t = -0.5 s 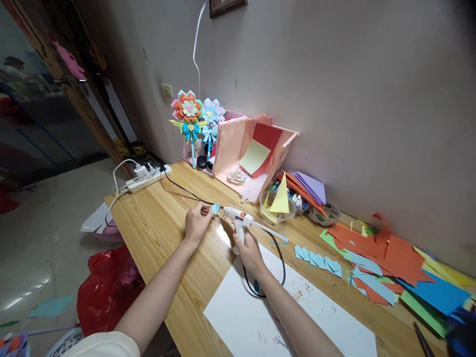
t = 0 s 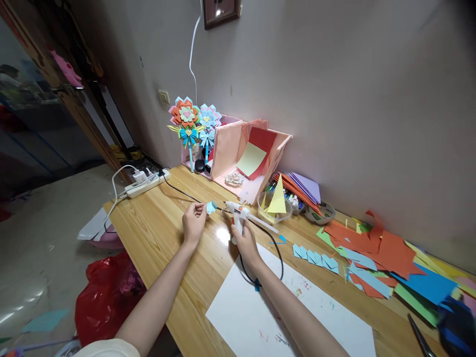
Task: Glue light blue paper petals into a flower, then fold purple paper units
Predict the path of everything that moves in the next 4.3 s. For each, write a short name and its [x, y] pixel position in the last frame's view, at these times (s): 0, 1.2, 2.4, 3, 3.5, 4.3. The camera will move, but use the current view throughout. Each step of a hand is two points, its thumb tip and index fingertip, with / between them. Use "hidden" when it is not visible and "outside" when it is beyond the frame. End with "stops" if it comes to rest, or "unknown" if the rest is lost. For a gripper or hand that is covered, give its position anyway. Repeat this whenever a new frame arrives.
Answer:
light blue folded paper petal piece: [210, 207] [293, 253] [293, 255] [290, 253] [291, 256] [307, 249]
left hand: [206, 206]/[205, 207] [291, 246]/[291, 240] [290, 248]/[289, 241] [298, 257]/[292, 242] [298, 264]/[295, 246] [295, 256]/[293, 246]
right hand: [233, 225]/[232, 216] [301, 255]/[298, 253] [301, 256]/[296, 258] [300, 254]/[296, 260] [299, 256]/[297, 262] [340, 259]/[330, 253]

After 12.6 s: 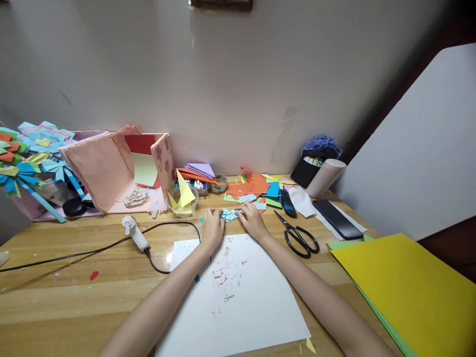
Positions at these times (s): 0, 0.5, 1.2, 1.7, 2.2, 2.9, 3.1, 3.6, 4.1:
light blue folded paper petal piece: [225, 215] [222, 215] [218, 216] [226, 215] [225, 215] [225, 215] [224, 214] [185, 243] [127, 269]
left hand: [224, 217]/[224, 212] [218, 215]/[216, 212] [220, 212]/[220, 209] [225, 213]/[226, 211] [229, 216]/[225, 211] [230, 218]/[225, 212] [226, 215]/[221, 209] [186, 245]/[189, 249] [121, 269]/[124, 275]
right hand: [238, 211]/[234, 211] [237, 210]/[238, 209] [238, 207]/[238, 202] [233, 211]/[235, 212] [232, 213]/[234, 214] [231, 217]/[234, 216] [229, 219]/[231, 213] [195, 250]/[186, 255] [166, 244]/[159, 242]

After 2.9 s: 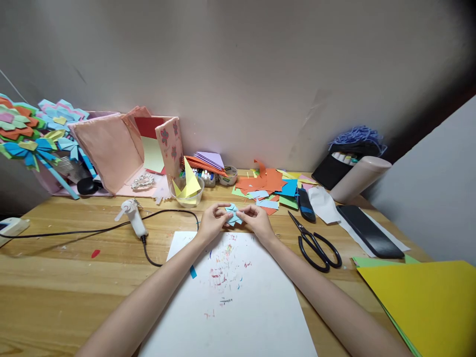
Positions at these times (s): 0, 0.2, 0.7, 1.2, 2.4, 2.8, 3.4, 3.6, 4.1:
white hot glue gun: [135, 217] [135, 217] [135, 217] [135, 217] [167, 233] [168, 234] [168, 236] [171, 235] [169, 239]
light blue folded paper petal piece: [231, 210] [229, 209] [181, 236] [116, 255] [136, 253] [143, 253] stops
left hand: [235, 214]/[230, 206] [231, 210]/[226, 203] [183, 238]/[186, 242] [114, 253]/[118, 260] [138, 256]/[132, 242] [139, 258]/[137, 256] [135, 258]/[134, 266] [135, 259]/[136, 263] [136, 255]/[137, 258]
right hand: [236, 213]/[240, 213] [234, 215]/[237, 209] [192, 245]/[183, 248] [163, 234]/[156, 230] [164, 254]/[160, 246] [166, 253]/[164, 248] [168, 253]/[172, 262] [172, 251]/[174, 261] [173, 255]/[172, 261]

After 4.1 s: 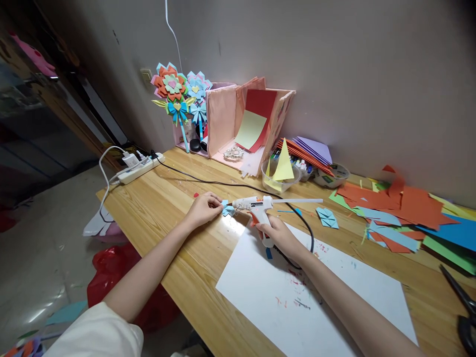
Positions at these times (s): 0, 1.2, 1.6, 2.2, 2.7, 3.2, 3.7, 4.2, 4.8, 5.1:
white hot glue gun: [257, 208] [254, 206] [254, 205] [258, 204] [269, 193] [250, 196] [255, 197] stops
light blue folded paper petal piece: [227, 208] [226, 209] [226, 208] [227, 208] [229, 207] [227, 206] [237, 209] [330, 264] [327, 250] [317, 238]
light blue folded paper petal piece: [326, 215] [326, 215] [326, 215] [326, 215] [326, 215] [326, 215] [326, 215] [328, 211] [341, 214] [334, 217]
left hand: [223, 207]/[223, 210] [224, 207]/[223, 210] [225, 207]/[223, 210] [226, 208]/[223, 208] [229, 207]/[224, 212] [222, 206]/[220, 199] [235, 210]/[227, 206] [333, 262]/[324, 250] [313, 247]/[319, 248] [302, 242]/[304, 244]
right hand: [257, 224]/[252, 228] [256, 220]/[255, 228] [254, 220]/[249, 226] [259, 216]/[255, 226] [266, 206]/[268, 219] [249, 209]/[247, 203] [292, 216]/[291, 210] [330, 213]/[330, 205] [352, 211]/[355, 214] [352, 216]/[344, 214]

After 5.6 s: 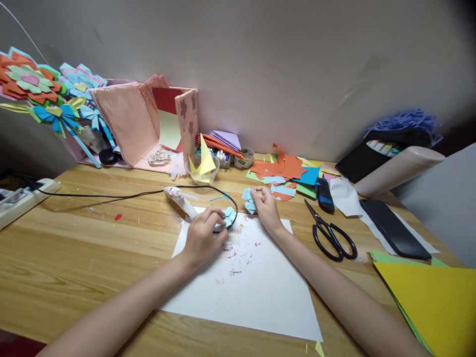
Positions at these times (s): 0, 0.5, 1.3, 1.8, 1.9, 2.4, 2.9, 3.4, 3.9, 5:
light blue folded paper petal piece: [228, 217] [226, 212] [226, 217] [225, 218] [225, 218] [226, 220] [225, 220] [226, 220] [228, 212] [121, 195]
light blue folded paper petal piece: [248, 196] [238, 208] [232, 214] [232, 213] [232, 213] [231, 214] [231, 215] [231, 212] hidden hidden
left hand: [221, 227]/[224, 226] [219, 223]/[221, 222] [224, 214]/[224, 208] [225, 214]/[220, 212] [225, 213]/[221, 214] [225, 214]/[221, 215] [226, 216]/[221, 218] [226, 215]/[219, 216] [219, 207]/[223, 212] [123, 197]/[126, 196]
right hand: [252, 190]/[253, 193] [241, 201]/[241, 206] [233, 208]/[237, 211] [234, 206]/[238, 213] [234, 207]/[238, 212] [232, 207]/[235, 214] [232, 208]/[234, 215] [229, 214]/[236, 213] [237, 222]/[232, 222] [178, 210]/[181, 198]

